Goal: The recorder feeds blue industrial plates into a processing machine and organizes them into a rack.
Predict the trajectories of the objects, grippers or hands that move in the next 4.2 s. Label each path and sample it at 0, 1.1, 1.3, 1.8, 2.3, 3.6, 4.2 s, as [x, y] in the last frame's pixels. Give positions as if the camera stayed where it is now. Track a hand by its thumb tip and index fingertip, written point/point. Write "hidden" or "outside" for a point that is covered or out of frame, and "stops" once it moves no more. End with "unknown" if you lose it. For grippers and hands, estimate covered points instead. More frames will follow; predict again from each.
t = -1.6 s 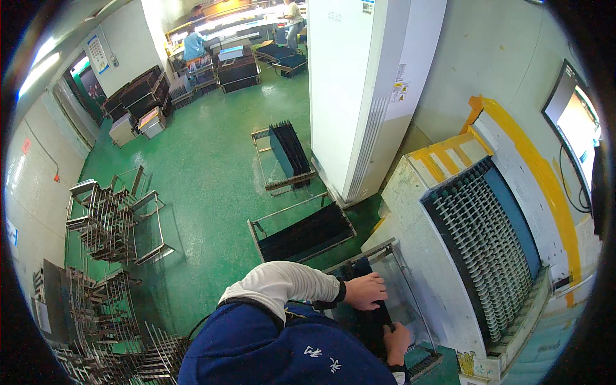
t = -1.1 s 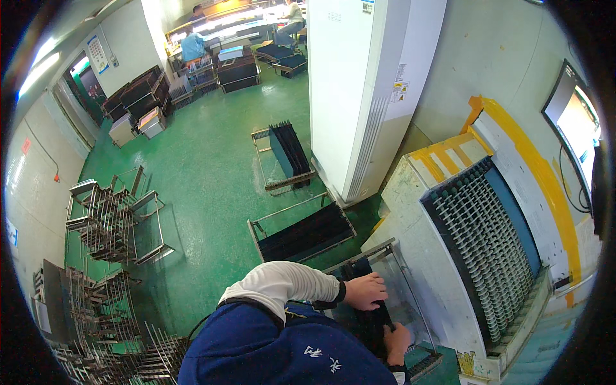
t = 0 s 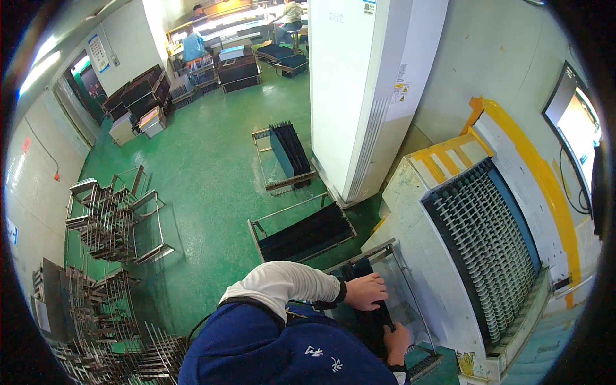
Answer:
blue rectangular plate: hidden hidden [383, 314] [412, 316] [499, 297] [508, 240] [513, 241]
left hand: [375, 307]/[381, 298] [373, 312]/[370, 299] stops
right hand: [385, 328]/[392, 328] [386, 324]/[391, 322] [387, 324]/[391, 323] [416, 334]/[425, 331] [497, 350]/[503, 346] [495, 266]/[493, 266] [486, 256]/[486, 256]

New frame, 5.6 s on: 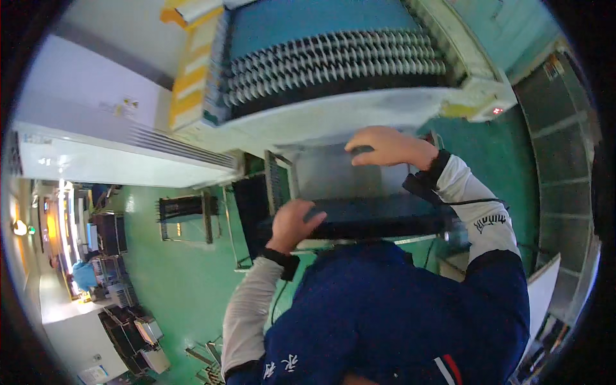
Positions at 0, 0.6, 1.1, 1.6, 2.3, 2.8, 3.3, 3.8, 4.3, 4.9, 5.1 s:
blue rectangular plate: hidden hidden hidden hidden [362, 208] [362, 199] [356, 196] [347, 192] [360, 120] [330, 64] [334, 64]
left hand: [324, 216]/[312, 206] [319, 218]/[310, 208] [321, 221]/[310, 211] [318, 217]/[308, 209] [322, 217]/[310, 207] [319, 197]/[309, 197] [324, 199]/[309, 195] [300, 196]/[294, 193] [169, 174]/[169, 153] [276, 133]/[285, 110] [284, 144]/[291, 113]
right hand: [359, 164]/[354, 148] [400, 220]/[402, 209] [402, 211]/[407, 204] [404, 215]/[409, 204] [404, 208]/[413, 184] [399, 194]/[404, 176] [390, 194]/[392, 190] [399, 189]/[397, 185] [519, 110]/[526, 98] [395, 106]/[383, 89] [393, 115]/[381, 92]

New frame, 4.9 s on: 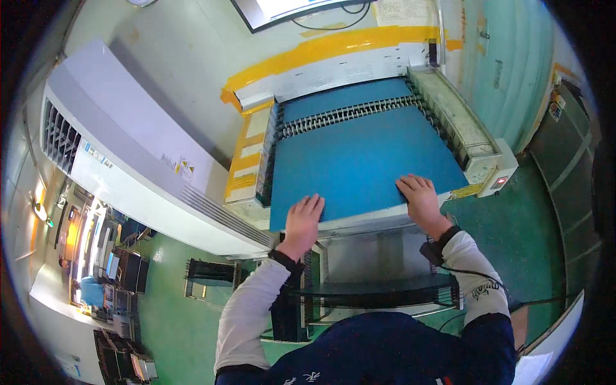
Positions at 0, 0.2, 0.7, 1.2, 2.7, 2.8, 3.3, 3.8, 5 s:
blue rectangular plate: [358, 164] [362, 162] [360, 148] [353, 154] [327, 159] stops
left hand: [314, 218]/[322, 200] [320, 228]/[327, 203] [328, 216]/[326, 188] [323, 233]/[317, 208] [326, 296]/[321, 287] [326, 295]/[321, 286] [327, 288]/[320, 279] [336, 277]/[325, 279] [337, 282]/[329, 278]
right hand: [409, 196]/[399, 183] [409, 204]/[399, 185] [404, 194]/[395, 174] [401, 197]/[396, 174] [398, 292]/[402, 281] [399, 290]/[403, 279] [400, 288]/[401, 274] [406, 274]/[408, 271] [413, 274]/[417, 267]

